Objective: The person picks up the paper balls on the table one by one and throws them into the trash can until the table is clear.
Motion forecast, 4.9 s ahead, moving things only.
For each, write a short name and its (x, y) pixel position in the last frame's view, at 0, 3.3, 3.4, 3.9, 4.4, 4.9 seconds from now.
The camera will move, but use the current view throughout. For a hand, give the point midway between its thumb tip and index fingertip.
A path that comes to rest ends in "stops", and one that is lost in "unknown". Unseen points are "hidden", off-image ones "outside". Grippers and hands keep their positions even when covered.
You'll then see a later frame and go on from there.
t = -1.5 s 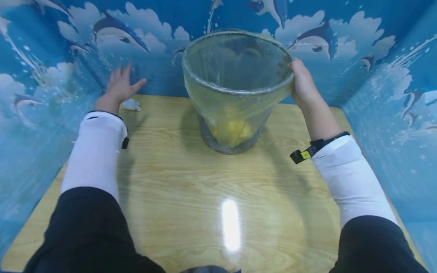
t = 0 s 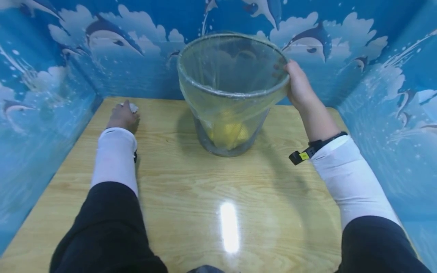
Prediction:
white crumpled paper ball: (132, 108) (101, 57) (105, 52) (122, 36) (148, 19) (185, 15)
left hand: (131, 107) (103, 54) (105, 48) (124, 33) (152, 16) (189, 13)

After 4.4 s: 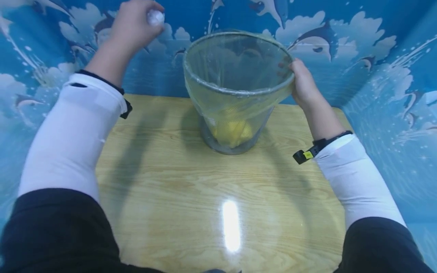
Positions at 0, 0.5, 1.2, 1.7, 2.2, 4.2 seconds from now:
white crumpled paper ball: (156, 17) (192, 13) (226, 28) (241, 29) hidden (212, 128)
left hand: (159, 14) (196, 11) (233, 26) (248, 28) (251, 27) unknown

